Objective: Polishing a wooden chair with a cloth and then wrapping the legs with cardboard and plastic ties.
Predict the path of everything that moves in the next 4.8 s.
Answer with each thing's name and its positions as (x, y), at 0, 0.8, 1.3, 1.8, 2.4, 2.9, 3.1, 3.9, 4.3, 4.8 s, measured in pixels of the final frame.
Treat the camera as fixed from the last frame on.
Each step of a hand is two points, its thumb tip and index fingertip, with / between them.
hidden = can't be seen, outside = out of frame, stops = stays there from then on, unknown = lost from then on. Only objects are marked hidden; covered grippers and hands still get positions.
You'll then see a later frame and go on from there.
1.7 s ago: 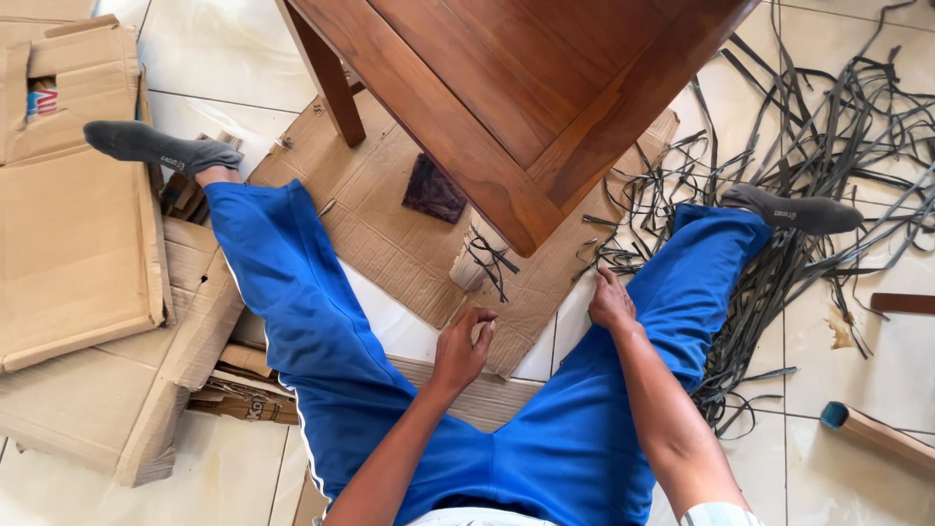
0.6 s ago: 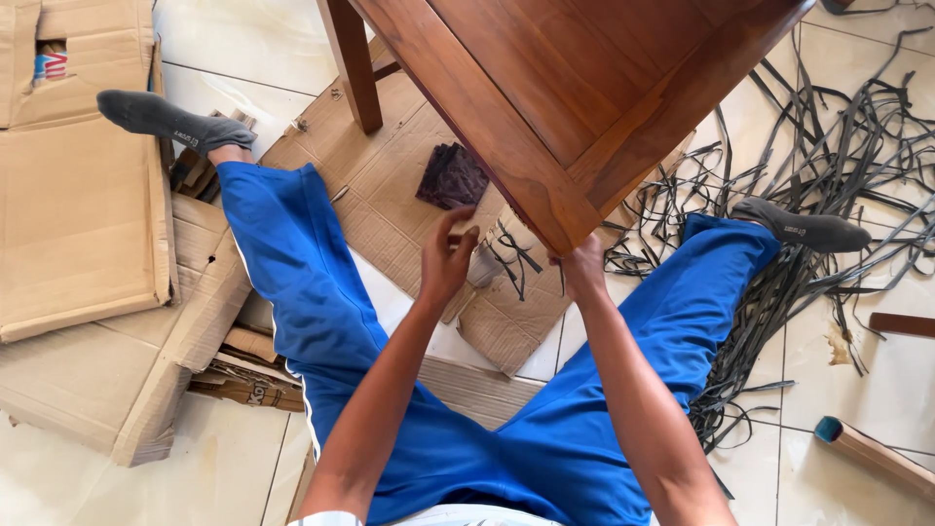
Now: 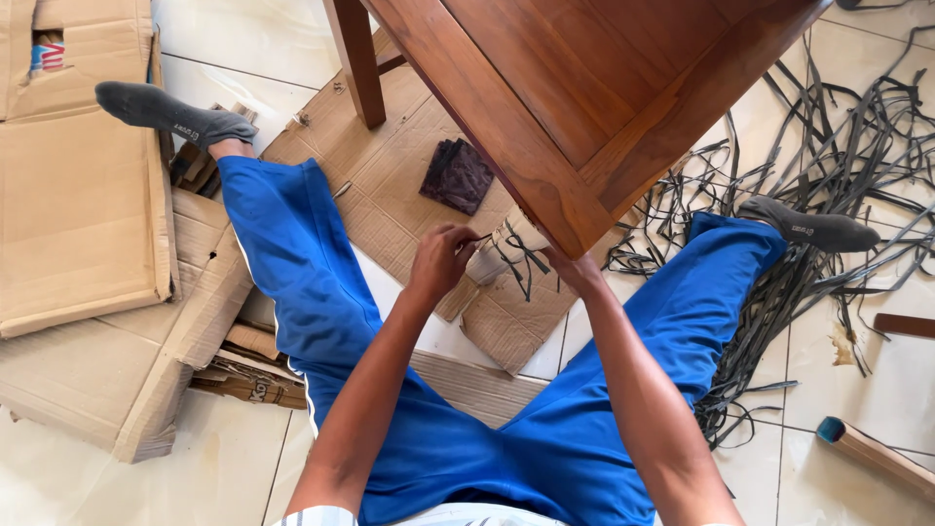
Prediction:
black plastic tie: (482, 240) (497, 293) (495, 298) (499, 303) (496, 308) (497, 298) (500, 298) (493, 291) stops
left hand: (475, 247)/(477, 242) (490, 280)/(490, 281) (497, 292)/(495, 287) (500, 296)/(494, 293) (502, 301)/(498, 300) (500, 306)/(496, 301) (496, 310)/(499, 299) (472, 276)/(484, 282) (487, 285)/(487, 285) (488, 295)/(490, 283)
right hand: (538, 247)/(542, 243) (504, 298)/(506, 295) (499, 304)/(501, 296) (508, 303)/(509, 298) (494, 320)/(491, 317) (495, 298)/(501, 291) (503, 293)/(505, 294) (499, 297)/(499, 292) (499, 294)/(502, 292) (496, 293)/(494, 290)

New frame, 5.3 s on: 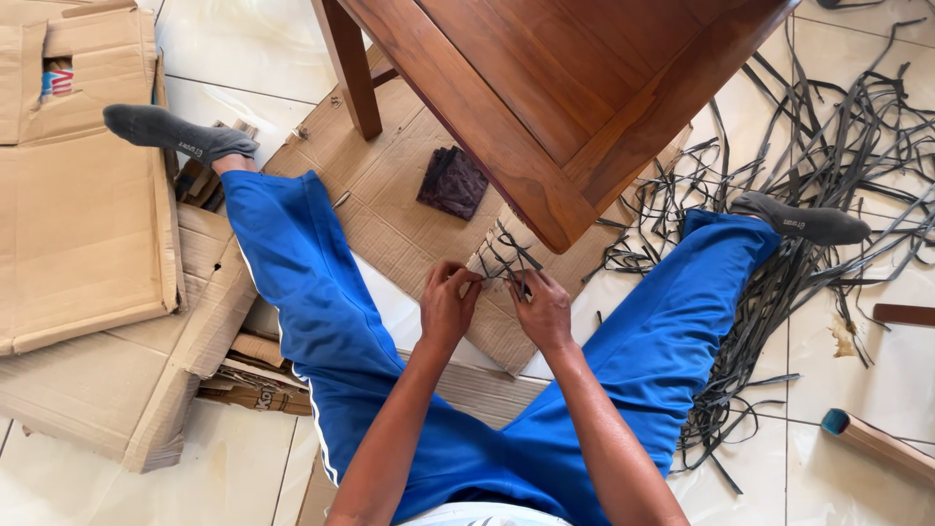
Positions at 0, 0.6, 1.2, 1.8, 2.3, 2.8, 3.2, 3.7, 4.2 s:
left hand: (478, 284)/(479, 280) (481, 279)/(489, 273) (476, 286)/(488, 277) (486, 290)/(489, 286) (467, 261)/(485, 270) (488, 276)/(489, 277) stops
right hand: (510, 285)/(510, 280) (529, 273)/(531, 272) (508, 287)/(507, 283) (494, 282)/(492, 273) (498, 279)/(497, 274) (497, 282)/(501, 282) (497, 279)/(506, 279) (498, 279)/(497, 274) (495, 284)/(492, 278)

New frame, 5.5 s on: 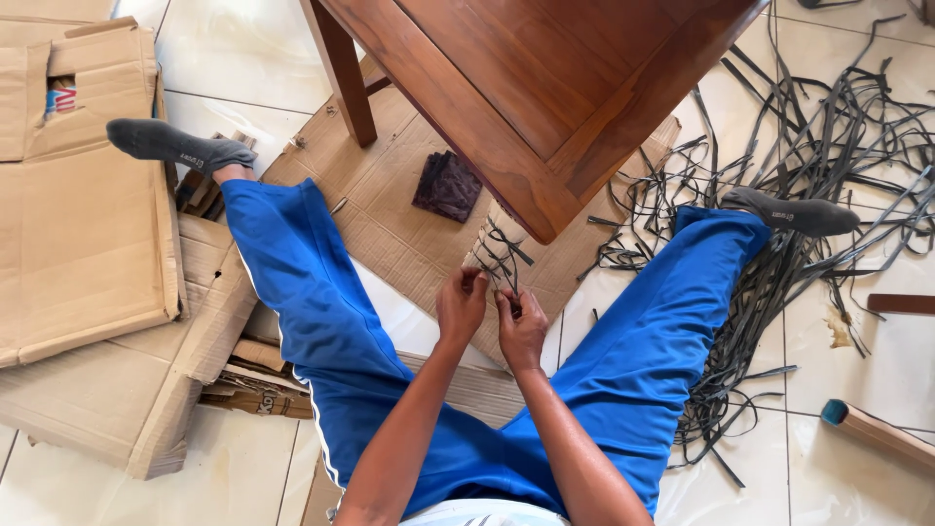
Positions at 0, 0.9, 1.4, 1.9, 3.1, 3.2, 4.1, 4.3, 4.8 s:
black plastic tie: (492, 279) (525, 278) stops
black plastic tie: hidden hidden hidden hidden (610, 273) (613, 269) (604, 262) (554, 262) (532, 323)
left hand: (483, 277)/(481, 277) (482, 329)/(476, 320) (492, 351)/(483, 342) (498, 309)/(492, 299) (495, 271)/(500, 243) (502, 280)/(506, 248) (496, 267)/(510, 241) (492, 255)/(497, 240) (503, 253)/(507, 251)
right hand: (496, 295)/(499, 298) (513, 354)/(512, 350) (505, 345)/(503, 343) (526, 295)/(526, 290) (606, 278)/(613, 272) (620, 276)/(630, 267) (600, 243)/(604, 236) (550, 256)/(555, 253) (527, 292)/(527, 286)

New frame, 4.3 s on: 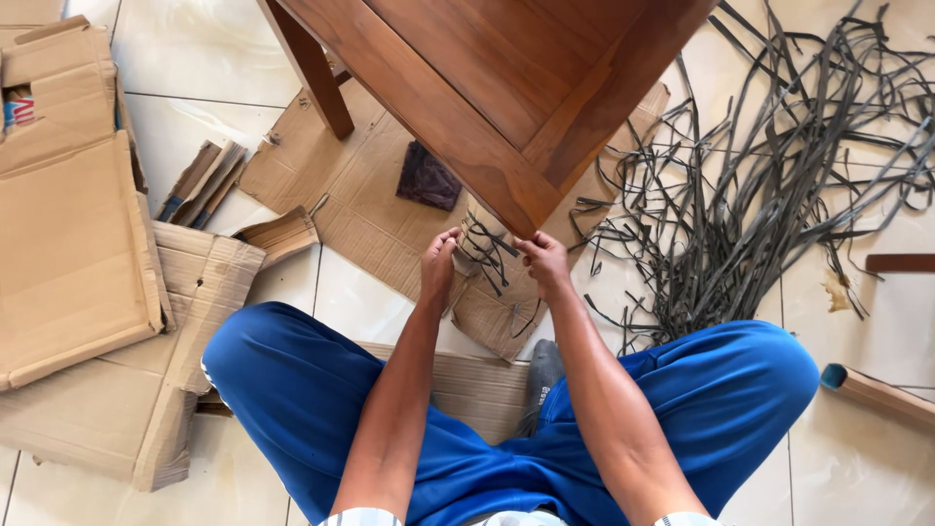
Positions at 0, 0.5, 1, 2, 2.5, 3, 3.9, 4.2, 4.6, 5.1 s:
black plastic tie: (520, 245) (510, 307) (510, 303) (480, 280) (475, 287) (471, 291) (473, 285) (469, 282) stops
left hand: (454, 244)/(459, 228) (468, 240)/(473, 238) (460, 251)/(467, 246) (456, 276)/(454, 274) (470, 278)/(464, 273) (473, 281)/(470, 278) (472, 296)/(474, 286) (464, 284)/(467, 278) (464, 270)/(459, 279) (464, 268)/(463, 271)
right hand: (515, 240)/(520, 237) (502, 276)/(503, 270) (506, 271)/(504, 266) (494, 278)/(495, 273) (477, 287)/(479, 281) (470, 295)/(466, 290) (472, 276)/(477, 272) (474, 280)/(473, 273) (469, 280)/(468, 278) (471, 282)/(470, 284)

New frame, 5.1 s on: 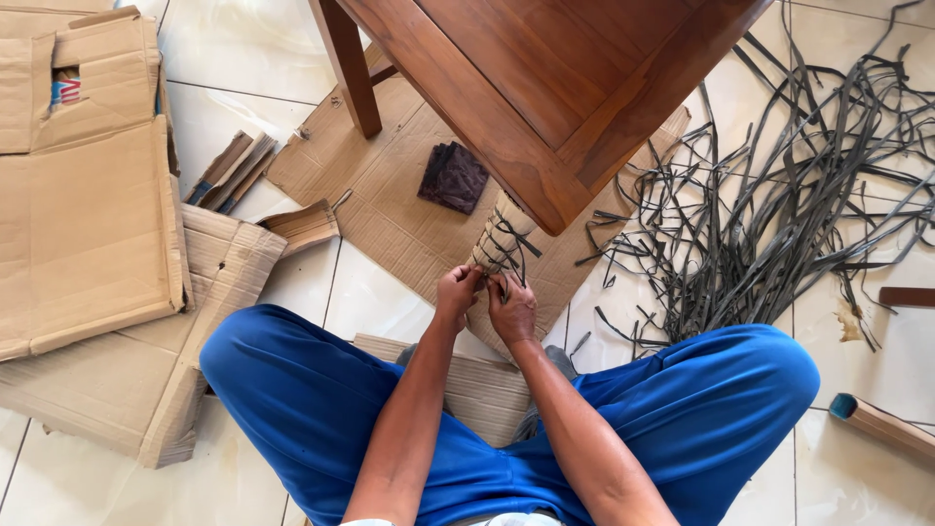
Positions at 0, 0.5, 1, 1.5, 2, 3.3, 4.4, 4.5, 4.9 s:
right hand: (488, 281)/(487, 283) (490, 281)/(487, 275) (495, 287)/(491, 278) (510, 271)/(514, 272) (514, 272)/(519, 273) (490, 283)/(488, 271) (490, 281)/(489, 275) (490, 281)/(487, 278) (495, 274)/(498, 274)

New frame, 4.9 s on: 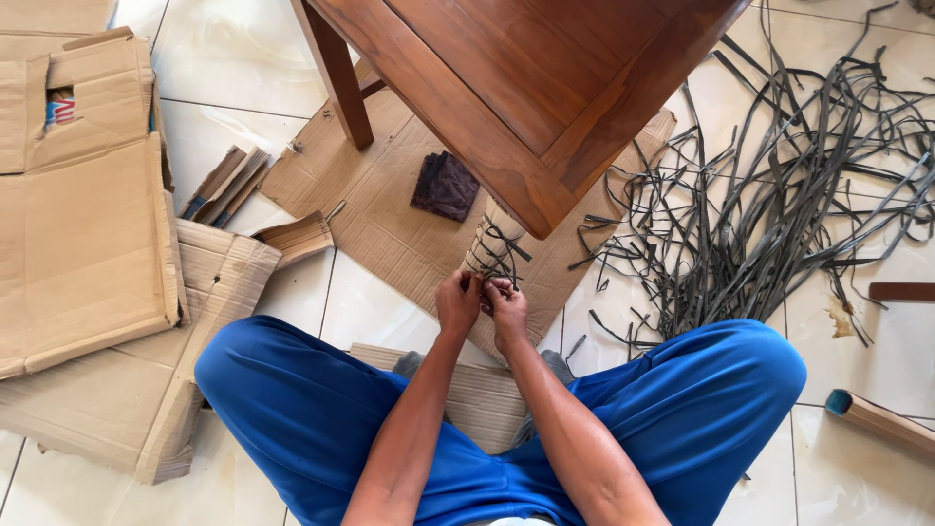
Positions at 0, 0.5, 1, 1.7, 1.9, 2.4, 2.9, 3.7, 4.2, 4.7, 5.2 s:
black plastic tie: hidden hidden hidden hidden hidden (586, 243) (586, 243) (586, 243) (510, 279) (518, 266) (539, 268)
left hand: (477, 278)/(477, 282) (477, 276)/(476, 283) (478, 280)/(477, 276) (470, 269)/(469, 272) (469, 269)/(469, 270) (461, 266)/(462, 269) (482, 298)/(482, 297) (502, 311)/(494, 316) (500, 303)/(492, 307) (511, 308)/(499, 311) (511, 313)/(498, 316)
right hand: (487, 283)/(490, 283) (485, 287)/(482, 281) (479, 291)/(478, 283) (493, 302)/(496, 300) (490, 305)/(493, 304) (489, 312)/(489, 307) (525, 299)/(526, 292) (556, 290)/(559, 272) (492, 335)/(491, 328) (523, 320)/(520, 313) (596, 294)/(594, 289)

